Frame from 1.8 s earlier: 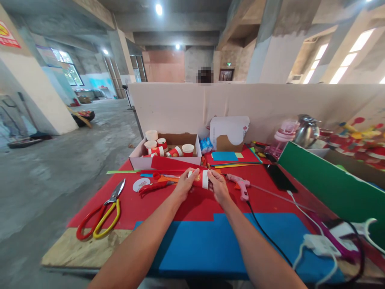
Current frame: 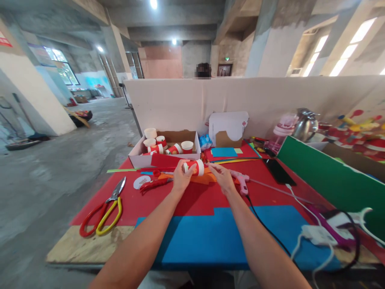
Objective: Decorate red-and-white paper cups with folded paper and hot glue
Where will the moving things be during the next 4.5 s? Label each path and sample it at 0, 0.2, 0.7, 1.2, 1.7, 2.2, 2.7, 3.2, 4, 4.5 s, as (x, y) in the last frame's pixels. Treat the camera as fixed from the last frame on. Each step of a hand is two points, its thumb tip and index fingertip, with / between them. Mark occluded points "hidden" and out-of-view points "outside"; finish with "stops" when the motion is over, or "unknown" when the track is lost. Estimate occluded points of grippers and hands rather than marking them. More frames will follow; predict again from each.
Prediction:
red-and-white paper cup: (194, 168) (196, 168) (196, 172) (197, 176) (193, 166) stops
left hand: (194, 165)/(190, 163) (197, 167)/(193, 163) (195, 168)/(192, 166) (197, 165)/(194, 171) (195, 166)/(191, 159) (198, 172)/(196, 161) (200, 174)/(196, 163) (198, 172)/(195, 159) (200, 173)/(199, 161) (198, 172)/(196, 160)
right hand: (209, 166)/(208, 166) (206, 168)/(204, 169) (206, 169)/(205, 173) (209, 168)/(206, 172) (210, 168)/(210, 165) (210, 166)/(210, 168) (206, 170)/(206, 173) (209, 168)/(210, 169) (206, 169)/(207, 172) (206, 169)/(206, 169)

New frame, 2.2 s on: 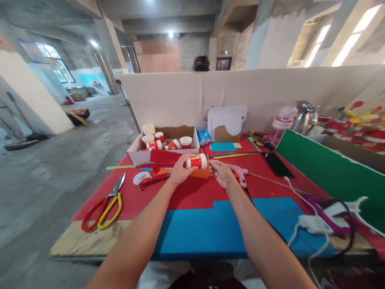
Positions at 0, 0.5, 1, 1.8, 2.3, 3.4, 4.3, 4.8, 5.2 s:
left hand: (197, 167)/(195, 156) (199, 168)/(195, 158) (198, 166)/(194, 153) (199, 168)/(198, 156) (198, 167)/(195, 155) (196, 159)/(193, 155) (195, 159)/(194, 163) (198, 159)/(193, 166) (190, 156)/(187, 163)
right hand: (209, 161)/(210, 163) (205, 164)/(205, 168) (208, 162)/(209, 163) (205, 163)/(206, 166) (205, 163)/(205, 164) (211, 158)/(212, 161) (205, 165)/(206, 170) (206, 163)/(208, 168) (212, 158)/(217, 166)

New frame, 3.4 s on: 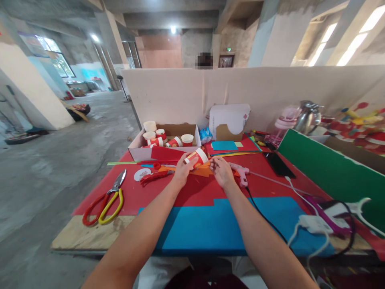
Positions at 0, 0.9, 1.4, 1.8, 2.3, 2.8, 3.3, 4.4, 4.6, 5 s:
left hand: (198, 157)/(195, 153) (197, 157)/(195, 161) (199, 157)/(194, 164) (192, 153)/(188, 161) (196, 156)/(191, 160) (197, 157)/(192, 159) (196, 160)/(192, 160) (190, 153)/(194, 163) (193, 157)/(194, 157) (200, 165)/(197, 151)
right hand: (213, 157)/(214, 160) (207, 163)/(207, 169) (207, 161)/(210, 166) (214, 157)/(218, 164) (208, 160)/(209, 162) (208, 158)/(211, 163) (205, 162)/(207, 166) (209, 160)/(211, 162) stops

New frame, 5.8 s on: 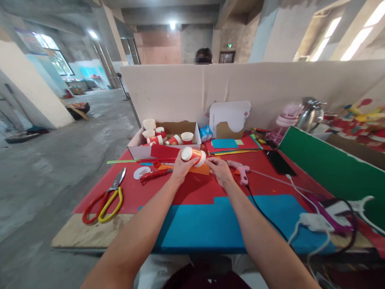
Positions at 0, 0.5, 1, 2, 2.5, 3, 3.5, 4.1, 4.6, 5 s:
right hand: (204, 160)/(204, 162) (204, 164)/(204, 167) (206, 161)/(206, 163) (212, 155)/(213, 160) (212, 160)/(212, 160) (210, 156)/(212, 162) (205, 160)/(205, 163) (201, 162)/(201, 163) (204, 161)/(204, 164) (204, 163)/(206, 164)

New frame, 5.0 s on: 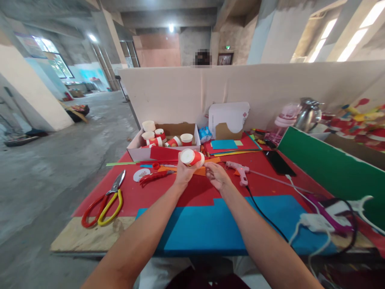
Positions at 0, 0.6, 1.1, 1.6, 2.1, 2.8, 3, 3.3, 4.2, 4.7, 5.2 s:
red-and-white paper cup: (192, 158) (196, 155) (200, 169) (197, 166) (196, 166) (197, 166) (195, 162) (196, 159) (197, 170) (192, 175) hidden
left hand: (203, 162)/(191, 151) (200, 165)/(197, 151) (201, 164)/(201, 164) (202, 164)/(204, 164) (201, 162)/(202, 165) (200, 162)/(202, 164) (199, 162)/(201, 163) (199, 164)/(204, 163) (195, 159)/(193, 161) (198, 166)/(194, 167) unknown
right hand: (204, 164)/(206, 166) (205, 160)/(204, 161) (203, 164)/(202, 164) (204, 162)/(201, 161) (204, 162)/(199, 162) (205, 159)/(201, 160) (211, 155)/(209, 159) (207, 160)/(206, 162) (210, 160)/(209, 159) (202, 166)/(205, 170) (204, 163)/(207, 168)

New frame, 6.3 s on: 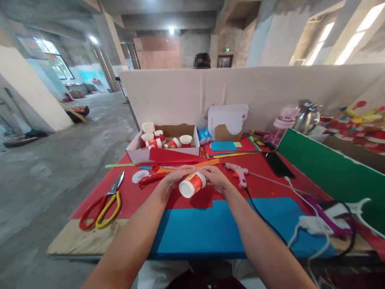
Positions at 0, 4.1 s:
red-and-white paper cup: (192, 184) (185, 177)
left hand: (198, 169)/(195, 171) (191, 158)/(187, 164)

